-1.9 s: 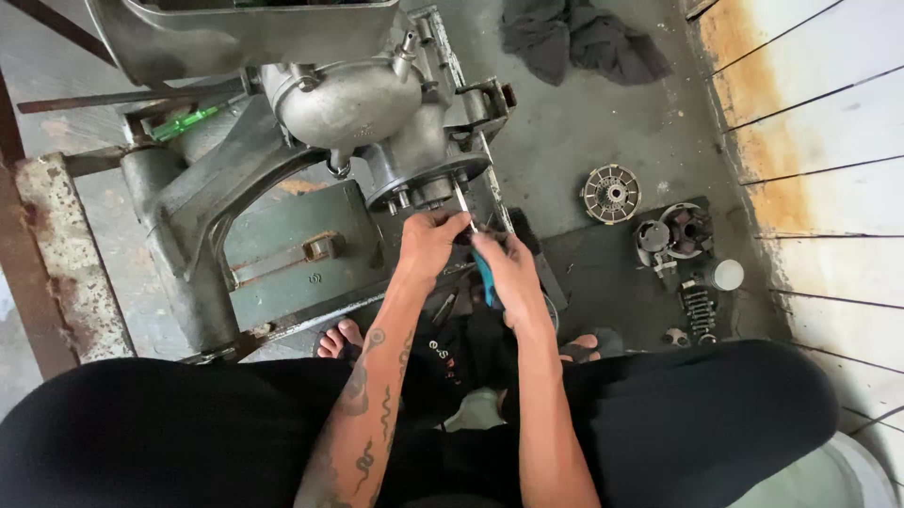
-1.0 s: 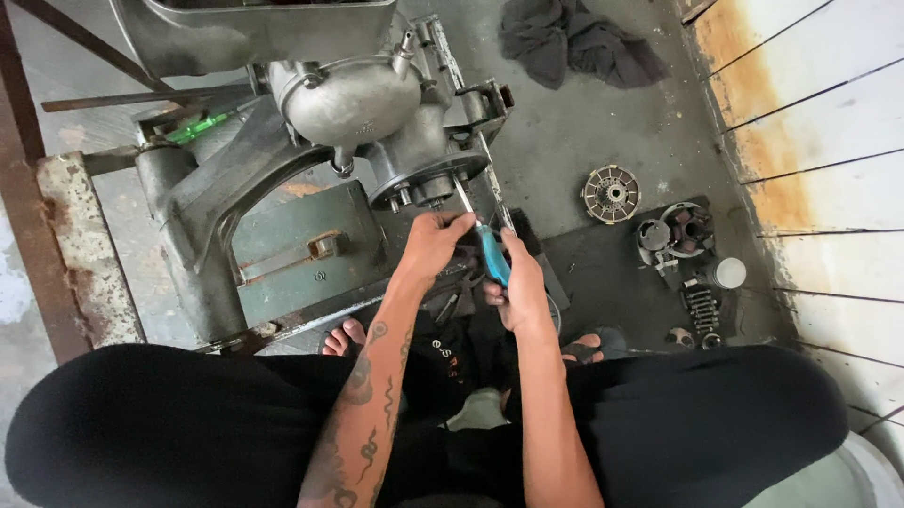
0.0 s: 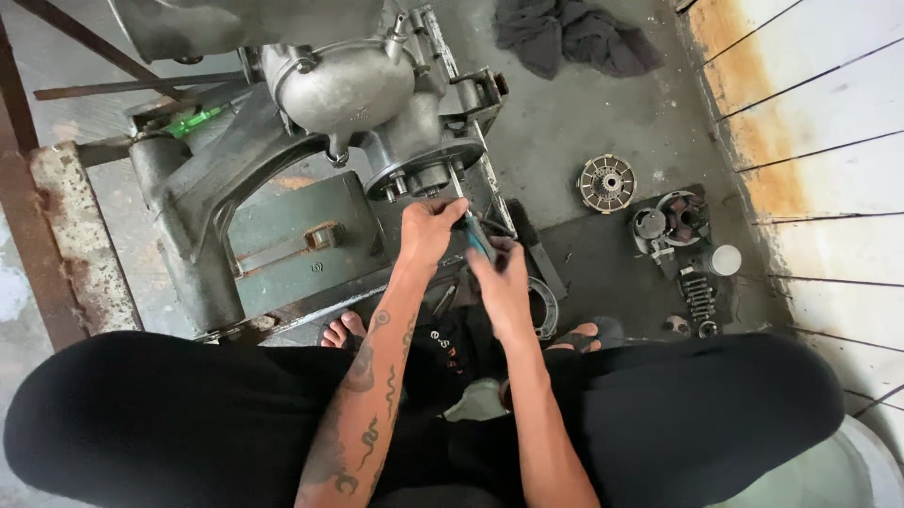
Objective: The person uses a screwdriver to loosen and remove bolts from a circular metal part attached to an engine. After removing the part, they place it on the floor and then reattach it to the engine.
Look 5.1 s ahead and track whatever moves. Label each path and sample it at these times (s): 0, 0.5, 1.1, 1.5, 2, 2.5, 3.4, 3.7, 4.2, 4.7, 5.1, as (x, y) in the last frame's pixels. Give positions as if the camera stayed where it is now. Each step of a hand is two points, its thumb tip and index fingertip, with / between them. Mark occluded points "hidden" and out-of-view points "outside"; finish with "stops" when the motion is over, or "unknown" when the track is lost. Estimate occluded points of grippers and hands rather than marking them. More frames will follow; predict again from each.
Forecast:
left hand: (467, 203)/(464, 210) (469, 207)/(466, 209) (460, 207)/(456, 203) (435, 200)/(436, 198) (442, 204)/(449, 201) (437, 199)/(444, 199) stops
right hand: (468, 249)/(489, 242) (493, 253)/(480, 270) (491, 253)/(496, 257) (503, 246)/(489, 265) (515, 244)/(488, 261) (495, 248)/(492, 259) (497, 248)/(491, 261) (498, 246)/(486, 260) (508, 242)/(494, 258) (512, 242)/(492, 256) (482, 251)/(479, 260)

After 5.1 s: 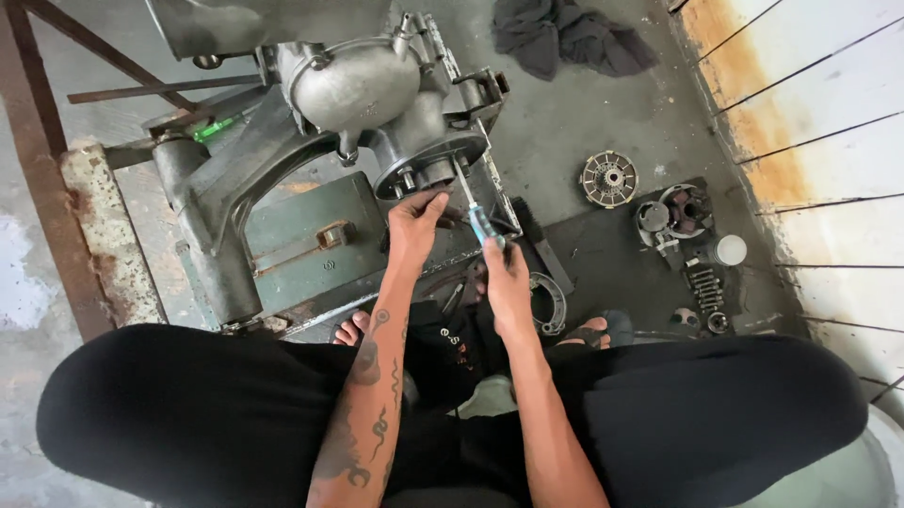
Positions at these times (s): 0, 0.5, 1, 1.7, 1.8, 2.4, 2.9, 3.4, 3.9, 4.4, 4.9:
teal-handled screwdriver: (476, 210) (478, 211) (554, 251) (581, 280) (582, 279) (588, 272) (576, 254) (481, 267) (438, 278) (443, 280) (450, 276)
left hand: (443, 196)/(449, 192) (444, 196)/(447, 192) (493, 263)/(493, 266) (569, 262)/(560, 257) (572, 257)/(568, 256) (584, 250)/(577, 245) (573, 215)/(567, 217) (452, 213)/(456, 219) (413, 222)/(413, 232) (417, 218)/(417, 228) (424, 215)/(422, 223)
right hand: (489, 241)/(486, 252) (487, 243)/(489, 248) (557, 270)/(540, 277) (567, 289)/(556, 295) (568, 288)/(556, 295) (577, 277)/(571, 292) (572, 270)/(574, 286) (472, 284)/(492, 288) (439, 309)/(450, 299) (444, 306)/(453, 298) (451, 302)/(466, 290)

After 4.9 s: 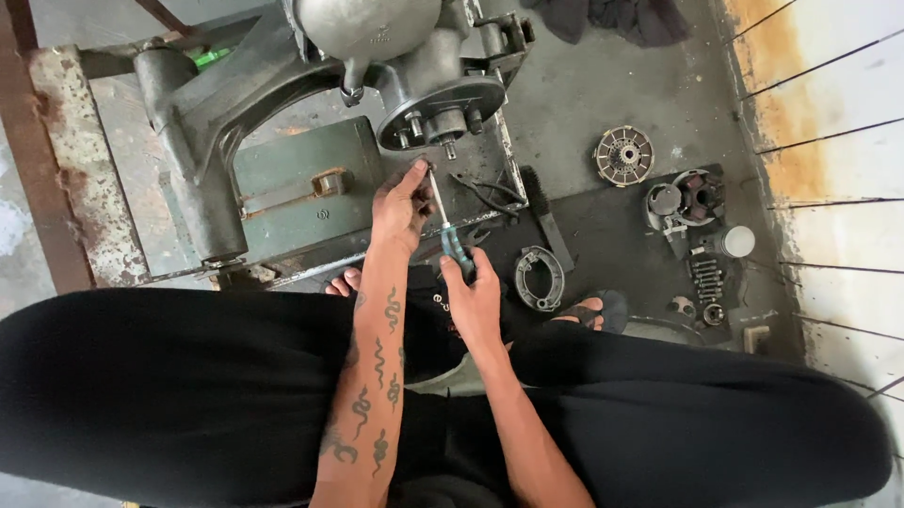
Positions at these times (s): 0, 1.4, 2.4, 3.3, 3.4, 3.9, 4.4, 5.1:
teal-handled screwdriver: (448, 231) (441, 219) (449, 194) (440, 183) (438, 182) (440, 185) (444, 179) (445, 186)
left hand: (426, 164)/(424, 173) (423, 159)/(428, 170) (436, 171)/(422, 137) (433, 171)/(414, 134) (435, 170)/(416, 133) (433, 173)/(416, 136) (443, 158)/(449, 169) (443, 167)/(443, 173)
right hand: (447, 258)/(463, 248) (441, 249)/(444, 252) (448, 221)/(457, 218) (436, 216)/(446, 212) (434, 215)/(446, 209) (446, 201)/(440, 215) (460, 181)/(453, 204) (455, 232)/(468, 222)

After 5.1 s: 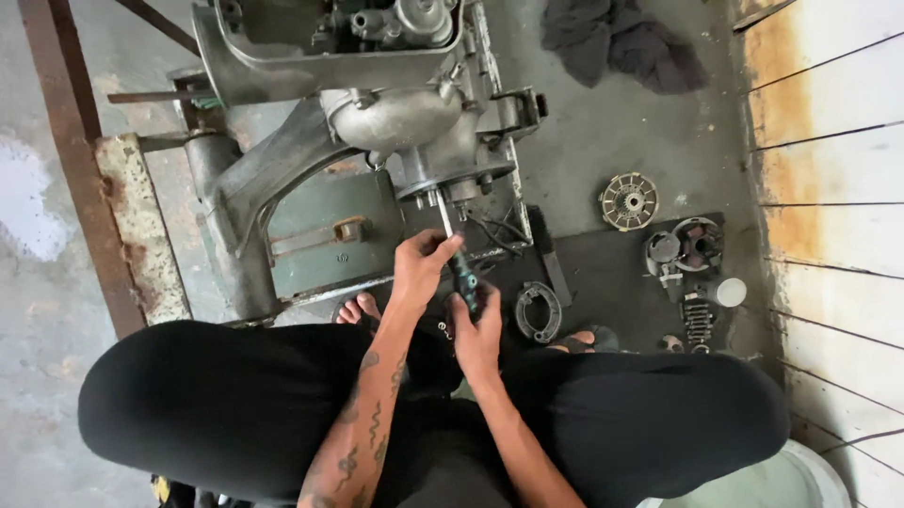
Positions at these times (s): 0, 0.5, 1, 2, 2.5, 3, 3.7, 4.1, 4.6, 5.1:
left hand: (454, 238)/(454, 239) (452, 252)/(451, 253) (458, 251)/(452, 249) (458, 249)/(453, 247) (460, 243)/(453, 241) (458, 242)/(451, 241) (450, 235)/(448, 234) (437, 232)/(443, 220) (436, 231)/(427, 201) (435, 229)/(426, 199)
right hand: (461, 295)/(474, 282) (458, 295)/(470, 294) (475, 278)/(457, 293) (474, 275)/(451, 297) (475, 273)/(466, 274) (458, 280)/(462, 277) (457, 269)/(448, 272) (451, 274)/(452, 266) (458, 264)/(451, 265) (451, 264)/(445, 268)

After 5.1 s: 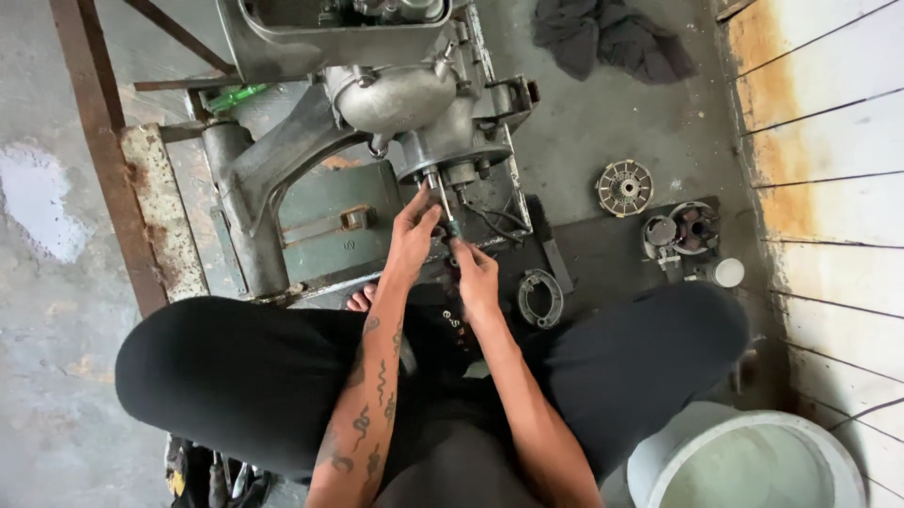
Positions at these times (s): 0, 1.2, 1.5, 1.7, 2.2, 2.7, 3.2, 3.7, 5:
teal-handled screwdriver: (452, 226) (472, 262) (501, 292) (517, 286) (549, 275) (541, 270) (506, 273) (456, 281) (474, 290)
left hand: (436, 206)/(427, 179) (475, 256)/(462, 237) (504, 287)/(506, 275) (522, 295)/(520, 272) (548, 283)/(553, 265) (541, 275)/(547, 259) (509, 276)/(505, 272) (474, 264)/(473, 274) (451, 231)/(449, 233)
right hand: (452, 241)/(447, 247) (464, 290)/(472, 283) (489, 306)/(494, 305) (502, 303)/(507, 303) (587, 263)/(592, 267) (576, 255)/(582, 262) (537, 256)/(538, 255) (480, 270)/(477, 264) (477, 313)/(490, 292)

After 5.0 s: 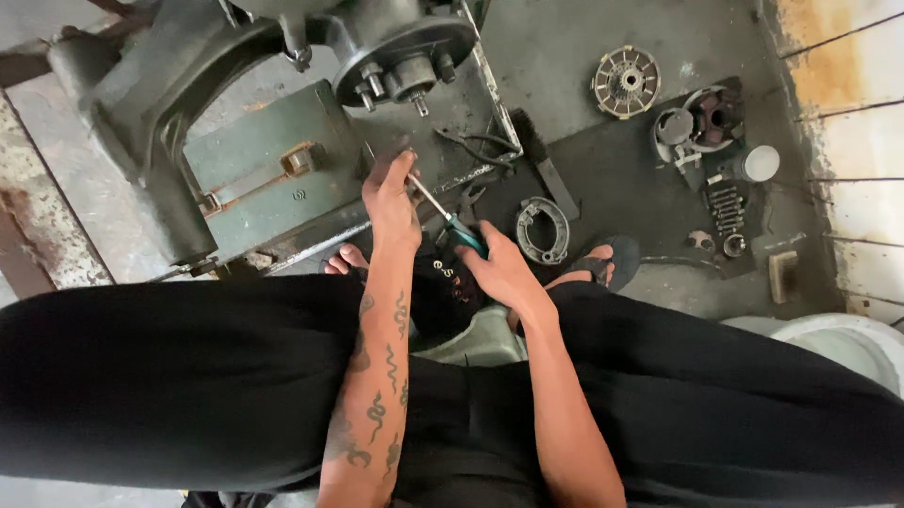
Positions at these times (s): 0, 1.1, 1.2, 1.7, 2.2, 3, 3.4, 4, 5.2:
teal-handled screwdriver: (452, 223) (463, 203) (462, 203) (463, 200) (465, 201) (451, 191) (441, 172) (430, 154) (429, 150)
left hand: (412, 153)/(412, 158) (418, 146)/(423, 147) (418, 144)/(424, 146) (416, 146)/(413, 159) (418, 146)/(424, 157) (415, 133)/(418, 140) (416, 112)/(417, 117) (409, 102)/(407, 110) (408, 131)/(391, 97)
right hand: (458, 249)/(475, 224) (466, 235)/(471, 222) (472, 230)/(474, 218) (469, 234)/(475, 218) (474, 230)/(474, 213) (449, 223)/(455, 204) (438, 201)/(445, 186) (432, 181)/(440, 166) (430, 177)/(433, 171)

